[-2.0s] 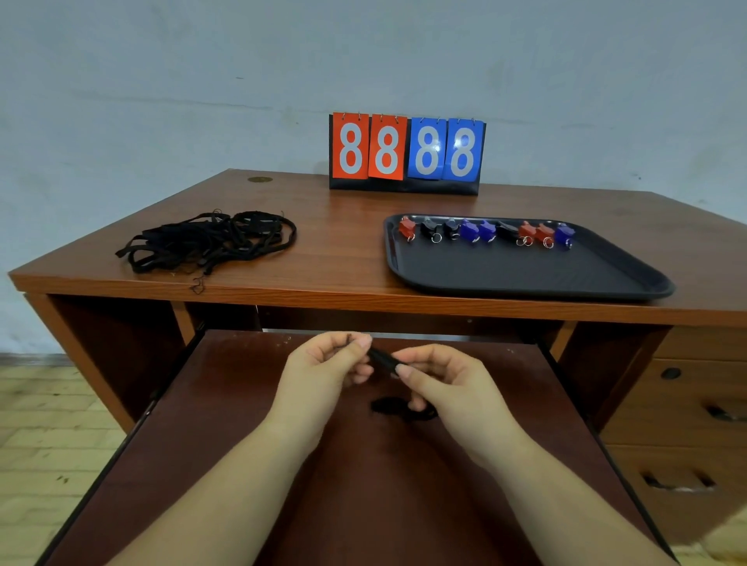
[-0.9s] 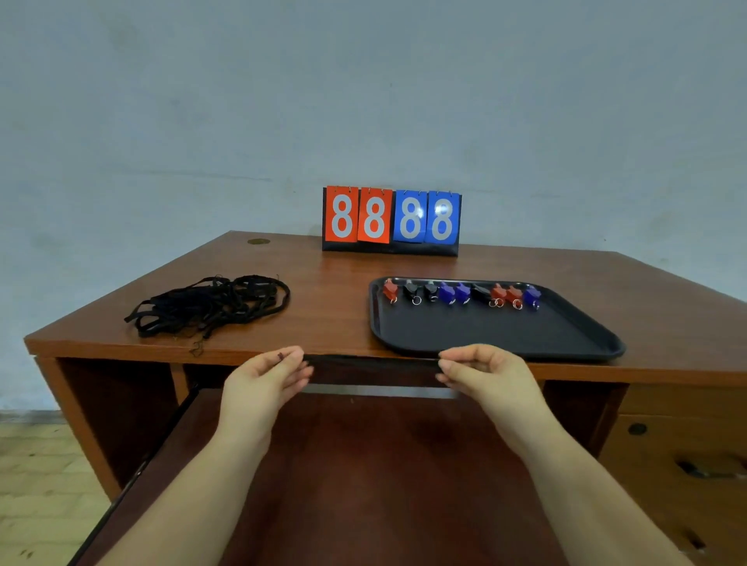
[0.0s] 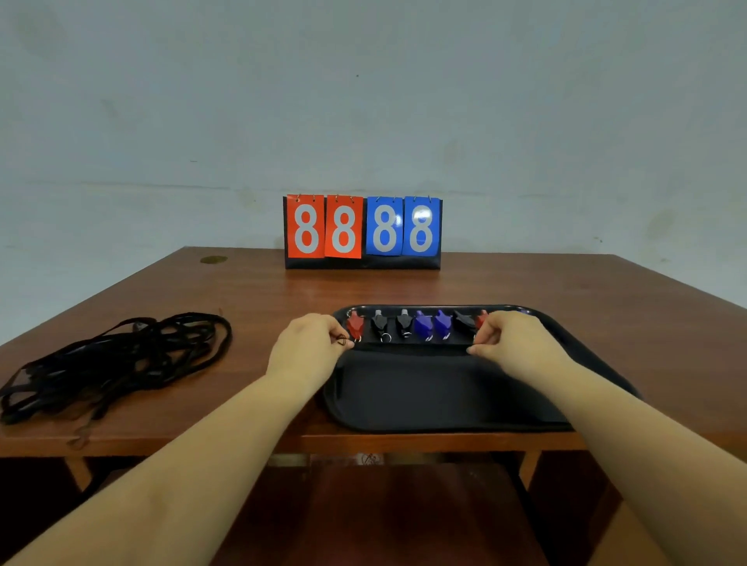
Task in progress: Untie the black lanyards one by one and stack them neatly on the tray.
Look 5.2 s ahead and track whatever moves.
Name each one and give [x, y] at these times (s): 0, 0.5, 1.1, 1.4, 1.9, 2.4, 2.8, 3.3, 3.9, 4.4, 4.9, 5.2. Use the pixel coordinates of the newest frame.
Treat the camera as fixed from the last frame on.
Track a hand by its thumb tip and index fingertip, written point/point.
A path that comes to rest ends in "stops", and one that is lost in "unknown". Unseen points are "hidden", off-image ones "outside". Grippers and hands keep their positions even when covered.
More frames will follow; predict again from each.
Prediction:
black lanyard: hidden hidden hidden hidden [194, 354] [264, 408] [250, 380] [296, 454] [294, 509] [307, 537] outside outside
left hand: [350, 338]/[346, 336] [343, 338]/[331, 317] [159, 380]/[155, 353] [178, 374]/[179, 342] [158, 366]/[180, 351] [251, 347]/[276, 347] [156, 318]/[185, 321] [274, 423]/[291, 448] [248, 472]/[261, 492] [296, 508]/[314, 486] [307, 515]/[315, 550] [316, 520]/[333, 506]
right hand: [468, 348]/[475, 345] [453, 342]/[457, 324] [198, 397]/[210, 371] [193, 370]/[208, 338] [202, 365]/[208, 374] [261, 356]/[265, 367] [300, 389]/[304, 416] [308, 451]/[322, 470] [328, 511]/[337, 545] [314, 518]/outside [325, 510]/[342, 520] [341, 491]/[350, 505]

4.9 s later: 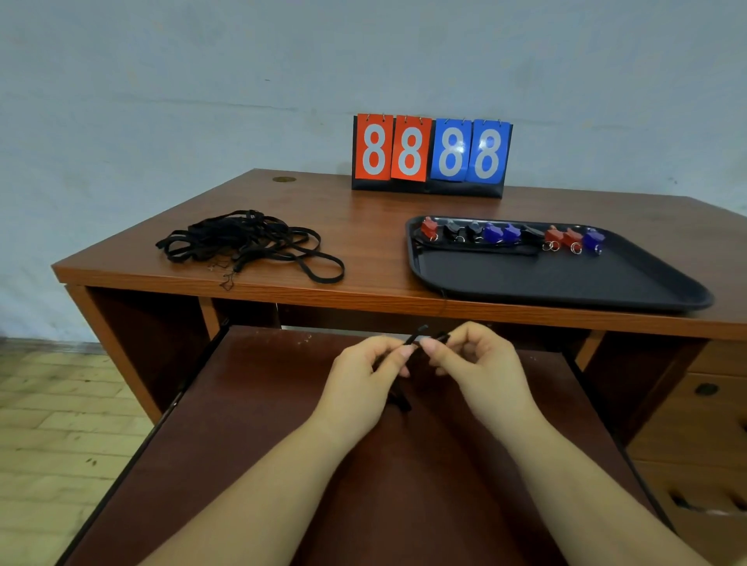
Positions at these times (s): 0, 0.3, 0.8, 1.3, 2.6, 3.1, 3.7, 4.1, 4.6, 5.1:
black lanyard: [404, 379] [410, 385] [416, 404] [415, 402] [410, 358] [384, 340] [383, 327] [383, 327] [393, 327] [390, 336]
left hand: [409, 344]/[419, 363] [416, 348]/[429, 342] [410, 344]/[420, 351] [398, 342]/[408, 330] [398, 340]/[401, 334] [336, 307]/[338, 303] [313, 304]/[313, 298] [307, 305]/[308, 300] [317, 311]/[318, 306] [319, 313]/[319, 307]
right hand: [423, 342]/[436, 352] [436, 331]/[443, 341] [419, 348]/[421, 344] [416, 354]/[415, 347] [411, 359]/[408, 347] [420, 346]/[411, 356] [443, 341]/[439, 330] [444, 340]/[440, 333] [464, 322]/[460, 321] [455, 348]/[449, 334]

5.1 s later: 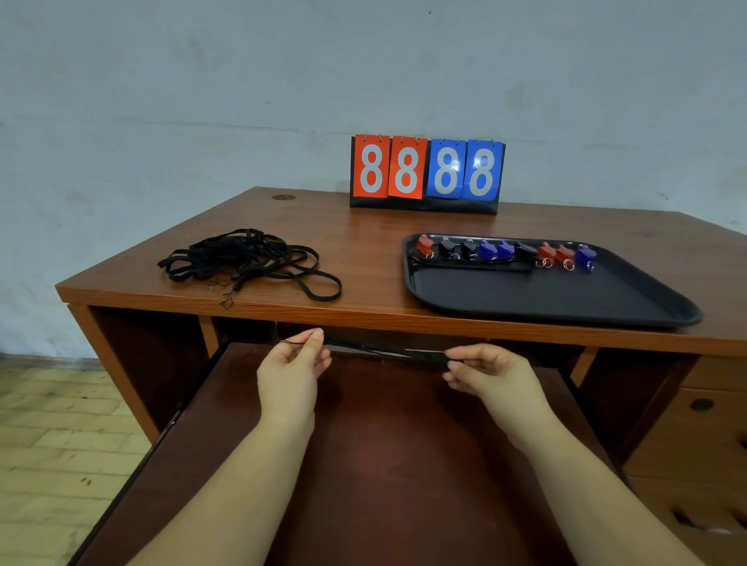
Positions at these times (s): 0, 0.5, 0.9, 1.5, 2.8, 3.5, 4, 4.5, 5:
black lanyard: [386, 354] [390, 349] [450, 306] [488, 277] [473, 271] stops
black lanyard: hidden hidden hidden hidden [318, 276] [388, 281] [374, 280] [409, 275] [437, 373]
left hand: [317, 331]/[317, 325] [320, 323]/[323, 320] [374, 299]/[377, 295] [436, 266]/[433, 269] [290, 285]/[301, 276] [350, 276]/[352, 284] [362, 278]/[361, 291] [342, 269]/[350, 285] [430, 323]/[431, 277]
right hand: [451, 365]/[445, 351] [456, 360]/[451, 352] [522, 303]/[521, 297] [539, 279]/[545, 278] [320, 289]/[343, 276] [503, 280]/[502, 282] [383, 262]/[383, 273] [478, 264]/[473, 278] [435, 296]/[426, 320]

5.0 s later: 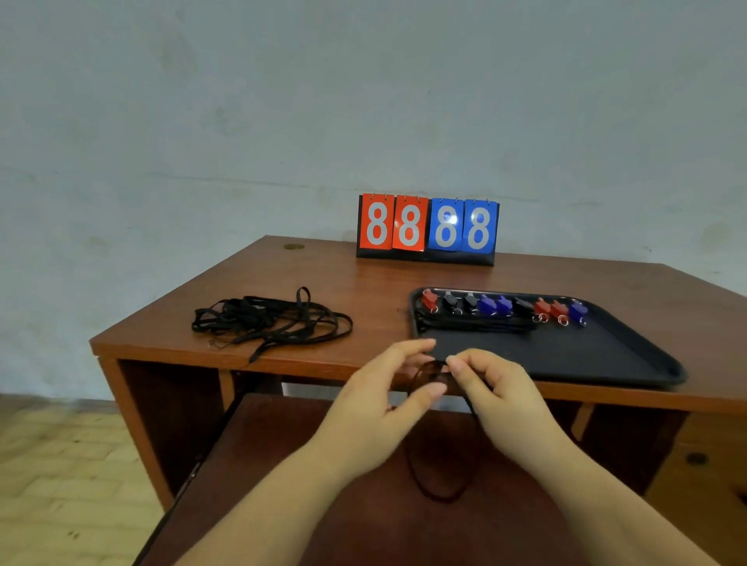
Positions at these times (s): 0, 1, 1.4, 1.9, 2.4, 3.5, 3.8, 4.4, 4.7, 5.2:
black lanyard: [449, 432] [434, 498] [436, 504] [420, 487] [422, 432] [414, 437] [420, 487] [388, 465] [403, 479] [394, 467]
left hand: [443, 387]/[442, 342] [422, 431]/[432, 430] [432, 428]/[447, 424] [364, 389]/[379, 404] [355, 392]/[372, 415] [363, 397]/[379, 411] [417, 429]/[433, 444] [379, 406]/[387, 428] [394, 416]/[405, 436] [383, 405]/[397, 425]
right hand: [445, 359]/[438, 381] [448, 426]/[428, 417] [424, 432]/[412, 459] [423, 440]/[424, 480] [467, 413]/[465, 450] [454, 422]/[462, 463] [420, 445]/[427, 480] [439, 430]/[442, 467] [421, 444]/[415, 443] [424, 458]/[416, 459]

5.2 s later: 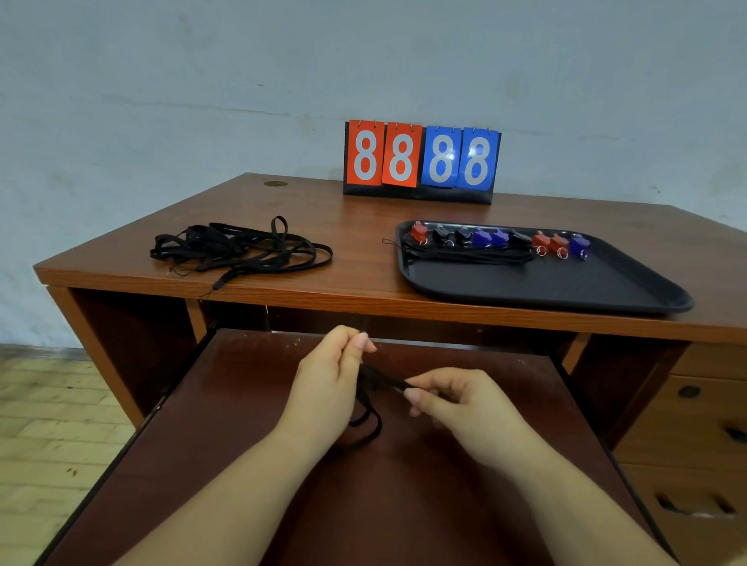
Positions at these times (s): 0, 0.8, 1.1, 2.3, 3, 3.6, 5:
black lanyard: [371, 397] [405, 438] [399, 416] [399, 428] [380, 343] [470, 278] [460, 248]
left hand: [360, 334]/[375, 354] [390, 358]/[404, 349] [394, 363]/[402, 352] [401, 372]/[408, 365] [304, 320]/[304, 313] [382, 280]/[382, 275] [273, 262]/[269, 253]
right hand: [403, 388]/[395, 388] [435, 354]/[431, 364] [408, 377]/[411, 362] [399, 382]/[395, 358] [446, 358]/[433, 354] [545, 274]/[541, 269] [348, 265]/[347, 251]

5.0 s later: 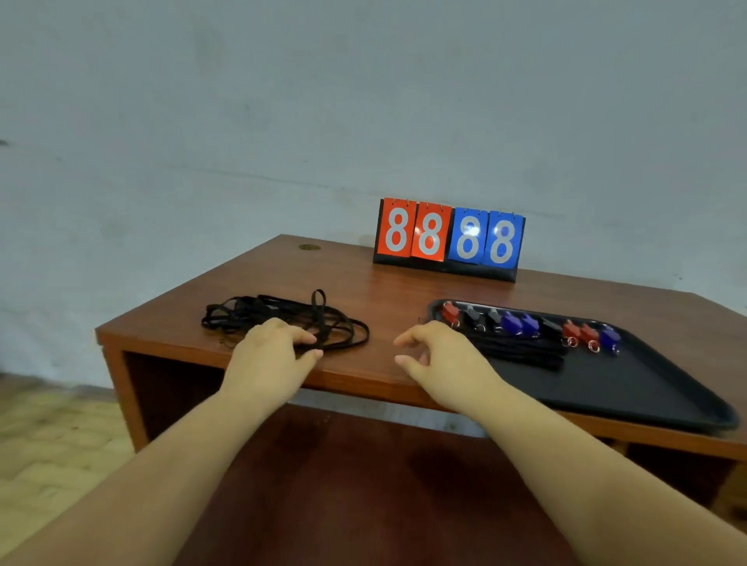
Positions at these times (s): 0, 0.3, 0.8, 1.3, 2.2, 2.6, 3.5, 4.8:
black lanyard: [344, 333] [344, 333] [354, 340] [380, 338] [379, 344] [426, 358] [445, 373] [444, 365]
left hand: [321, 342]/[315, 331] [323, 349]/[317, 336] [330, 343]/[319, 348] [329, 326]/[327, 320] [321, 336]/[333, 322] [441, 370]/[451, 355] [415, 358]/[408, 386] [417, 357]/[410, 386]
right hand: [393, 353]/[391, 337] [341, 353]/[344, 335] [371, 344]/[378, 348] [422, 335]/[427, 340] [428, 336]/[425, 327] [450, 334]/[430, 338] [544, 343]/[527, 358] [480, 357]/[477, 389]

